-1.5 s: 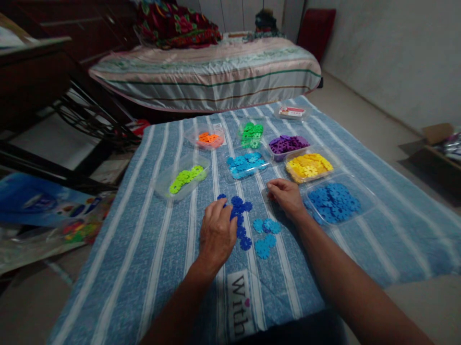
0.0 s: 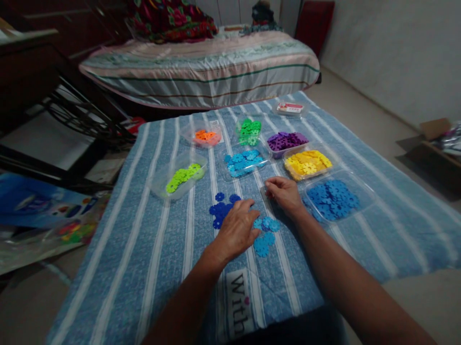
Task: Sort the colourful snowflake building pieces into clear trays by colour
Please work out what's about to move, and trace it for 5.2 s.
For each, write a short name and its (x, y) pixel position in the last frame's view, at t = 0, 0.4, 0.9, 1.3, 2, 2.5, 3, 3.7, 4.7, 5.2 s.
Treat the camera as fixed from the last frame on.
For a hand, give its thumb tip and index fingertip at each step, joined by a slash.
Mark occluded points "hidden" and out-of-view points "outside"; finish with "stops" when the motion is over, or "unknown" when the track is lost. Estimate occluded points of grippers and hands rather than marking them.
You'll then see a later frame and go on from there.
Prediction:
light blue snowflake piece: (257, 223) (257, 225) (255, 213) (249, 180) hidden hidden hidden hidden hidden hidden
small bunch of light blue snowflake pieces: (270, 224) (270, 224) (270, 224) (270, 224) (271, 225) (266, 223) (260, 217) (247, 165) hidden hidden
left hand: (257, 229)/(261, 221) (257, 231)/(259, 226) (255, 211)/(255, 217) (251, 181)/(253, 180) (269, 227)/(266, 222) (265, 227)/(259, 231) (259, 220)/(250, 229) (252, 167)/(250, 167) (258, 232)/(257, 240) (261, 219)/(261, 219)

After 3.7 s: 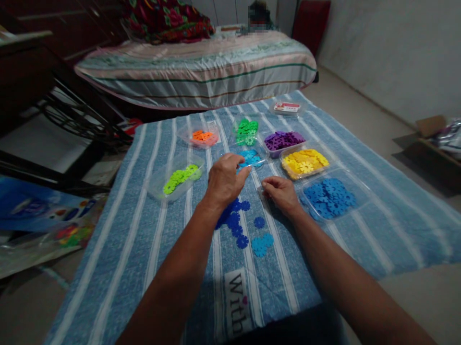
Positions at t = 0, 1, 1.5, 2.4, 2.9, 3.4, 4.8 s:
bunch of light blue snowflake pieces: (259, 246) (259, 246) (259, 246) (259, 245) (244, 164) hidden hidden
left hand: (249, 167)/(247, 167) (256, 232)/(255, 240) (259, 218)/(258, 218) (262, 242)/(251, 250) (249, 161)/(247, 170) (273, 243)/(268, 241) (226, 212)/(220, 198)

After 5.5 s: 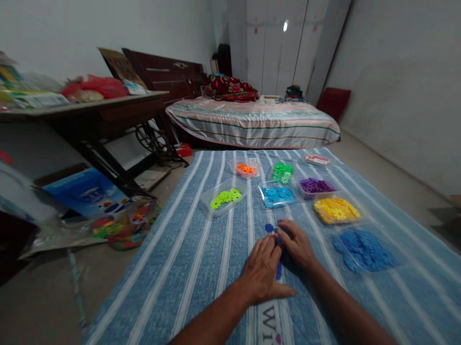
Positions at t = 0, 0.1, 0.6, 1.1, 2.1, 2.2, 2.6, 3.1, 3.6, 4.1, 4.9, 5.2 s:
pile of dark blue snowflake pieces: (278, 256) (276, 258) (267, 247) (267, 243) (274, 231) (274, 232) (273, 240) (271, 244) stops
left hand: (294, 297)/(284, 243) (290, 286)/(281, 240) (274, 260)/(265, 228) (270, 252)/(265, 226) (270, 246)/(273, 232) (270, 248)/(273, 234) (270, 253)/(271, 236) (216, 204)/(218, 198) (218, 212)/(220, 204) (228, 202)/(226, 196) (234, 199)/(224, 200) (232, 202)/(228, 196)
right hand: (278, 231)/(276, 227) (273, 233)/(270, 229) (263, 221)/(258, 226) (262, 214)/(254, 221) (269, 207)/(263, 215) (269, 208)/(263, 216) (269, 210)/(264, 216) (266, 210)/(262, 216) stops

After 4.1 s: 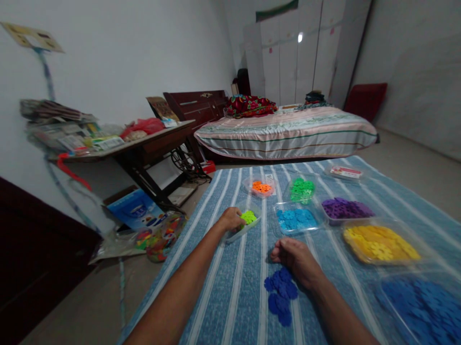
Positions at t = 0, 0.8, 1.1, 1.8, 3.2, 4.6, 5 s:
left hand: (244, 224)/(243, 217) (250, 221)/(240, 221) (248, 223)/(244, 216) (255, 210)/(249, 213) (247, 216)/(247, 217) (278, 299)/(275, 290) (279, 305)/(277, 300)

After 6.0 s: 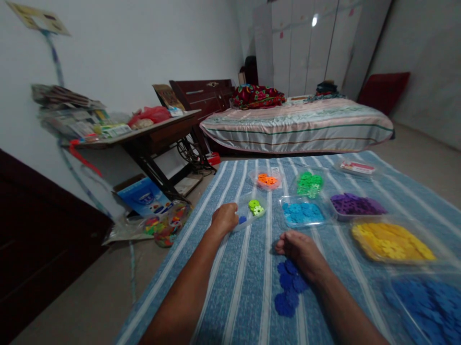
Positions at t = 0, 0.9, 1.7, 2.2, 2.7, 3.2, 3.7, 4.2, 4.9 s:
clear tray with lime green pieces: (243, 211) (246, 217) (252, 222) stops
pile of dark blue snowflake pieces: (290, 287) (290, 287) (294, 286) (297, 292) (298, 295) stops
pair of dark blue snowflake pieces: (241, 219) (250, 232) (250, 232) (250, 232) (250, 232) (250, 232) (250, 232) hidden hidden
small bunch of dark blue snowflake pieces: hidden hidden hidden hidden (294, 270) (293, 271) (273, 246) (247, 226) (249, 229)
left hand: (234, 216)/(238, 215) (250, 233)/(251, 236) (296, 276)/(289, 261) (293, 279)/(290, 272) (298, 276)/(292, 272) (294, 277)/(293, 275) (274, 247)/(274, 247) (245, 222)/(247, 222) (297, 294)/(292, 285)

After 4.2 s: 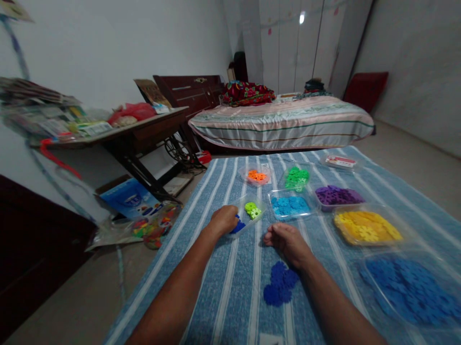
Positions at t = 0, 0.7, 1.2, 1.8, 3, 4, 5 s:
pile of dark blue snowflake pieces: (280, 284) (285, 284) (291, 283) (288, 287) (281, 298) stops
small bunch of dark blue snowflake pieces: hidden hidden hidden (282, 291) (240, 224) (236, 222) (236, 222)
left hand: (235, 219)/(236, 219) (284, 282)/(279, 275) (292, 291)/(288, 281) (294, 312)/(283, 289) (244, 229)/(242, 231) (276, 268)/(273, 269) (297, 290)/(293, 284)

